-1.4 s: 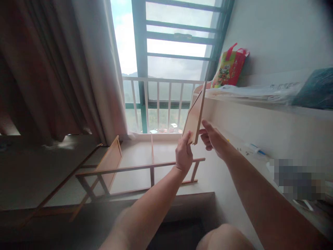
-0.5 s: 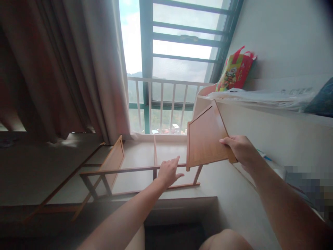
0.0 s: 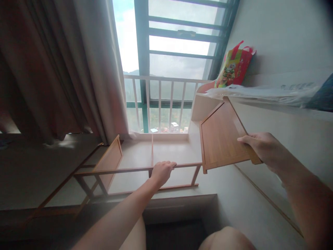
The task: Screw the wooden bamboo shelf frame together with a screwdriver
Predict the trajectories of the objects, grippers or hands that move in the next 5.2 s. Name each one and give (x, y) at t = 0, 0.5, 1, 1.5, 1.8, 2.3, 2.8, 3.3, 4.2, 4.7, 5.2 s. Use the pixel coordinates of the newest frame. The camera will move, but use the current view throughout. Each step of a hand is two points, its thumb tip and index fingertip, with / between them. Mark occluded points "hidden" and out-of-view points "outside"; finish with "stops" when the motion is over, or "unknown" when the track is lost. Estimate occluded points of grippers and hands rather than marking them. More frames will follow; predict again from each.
bamboo shelf panel: (223, 138) (216, 134) (203, 133) (190, 141) (185, 146) (185, 148) (184, 146) stops
bamboo shelf frame: (149, 177) (141, 178) (136, 176) (138, 175) (140, 172) (146, 170) stops
left hand: (173, 169)/(176, 166) (165, 169)/(169, 166) (161, 168)/(164, 165) (165, 165)/(165, 167) (178, 160)/(174, 165) (188, 164)/(187, 156) (191, 167)/(190, 150) (190, 167)/(192, 155) (191, 166)/(191, 155) stops
right hand: (237, 139)/(239, 147) (224, 137)/(228, 144) (209, 135)/(212, 142) (191, 141)/(193, 143) (187, 148)/(188, 150) (184, 155)/(186, 155) (186, 157)/(187, 157) (187, 157)/(189, 159) (208, 149)/(210, 154) (239, 150)/(237, 146) (237, 150)/(235, 149)

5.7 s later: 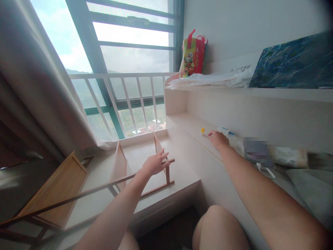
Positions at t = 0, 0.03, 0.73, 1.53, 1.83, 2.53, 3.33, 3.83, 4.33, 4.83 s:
bamboo shelf panel: (158, 145) (158, 145) (160, 147) (164, 148) stops
bamboo shelf frame: (113, 191) (113, 191) (113, 190) (120, 189) (119, 189) (119, 189) (118, 190) stops
small metal screw: hidden hidden (183, 153) (171, 165) stops
right hand: (209, 137)/(209, 137) (210, 136)/(210, 137) (186, 155)/(185, 156) (174, 166)/(173, 167) (174, 166)/(173, 167) (172, 165)/(172, 166) (175, 163)/(172, 167) (171, 165)/(171, 170) (172, 165)/(171, 167) (174, 164)/(175, 169)

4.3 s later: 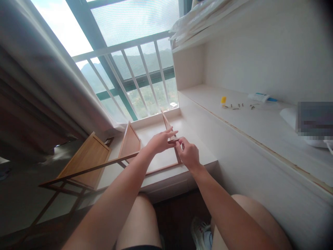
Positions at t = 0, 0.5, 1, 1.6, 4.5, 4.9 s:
bamboo shelf panel: (168, 125) (167, 125) (167, 126) (167, 126) (164, 129) (160, 129)
right hand: (179, 143)/(179, 145) (181, 141)/(184, 147) (187, 157)/(187, 152) (187, 150)/(185, 144) unknown

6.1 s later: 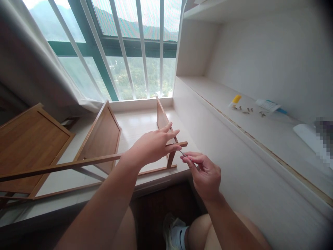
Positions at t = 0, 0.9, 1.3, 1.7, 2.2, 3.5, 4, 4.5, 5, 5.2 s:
right hand: (187, 162)/(188, 161) (185, 166)/(186, 167) (186, 163)/(187, 163) (187, 158)/(187, 158) (188, 159)/(188, 159) (188, 159)/(189, 159) (189, 157)/(190, 162) (191, 152)/(193, 169) (189, 155)/(190, 172) (186, 156)/(190, 171)

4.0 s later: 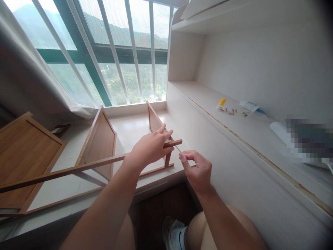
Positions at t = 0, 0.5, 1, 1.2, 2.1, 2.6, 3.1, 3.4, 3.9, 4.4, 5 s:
right hand: (183, 157)/(183, 161) (184, 152)/(186, 168) (182, 155)/(184, 171) (180, 156)/(184, 170) (180, 155)/(188, 166) (182, 154)/(186, 169) (184, 154)/(187, 171) (180, 154)/(185, 169) (180, 157)/(188, 167) (182, 154)/(186, 169) (181, 156)/(185, 173)

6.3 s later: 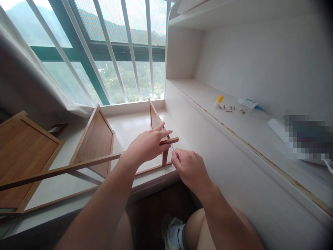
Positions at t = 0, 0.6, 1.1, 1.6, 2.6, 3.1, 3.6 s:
right hand: (174, 154)/(182, 164) (176, 152)/(180, 166) (178, 154)/(181, 169) (175, 153)/(183, 164) (175, 155)/(181, 164) (176, 151)/(180, 165) (175, 155)/(180, 171)

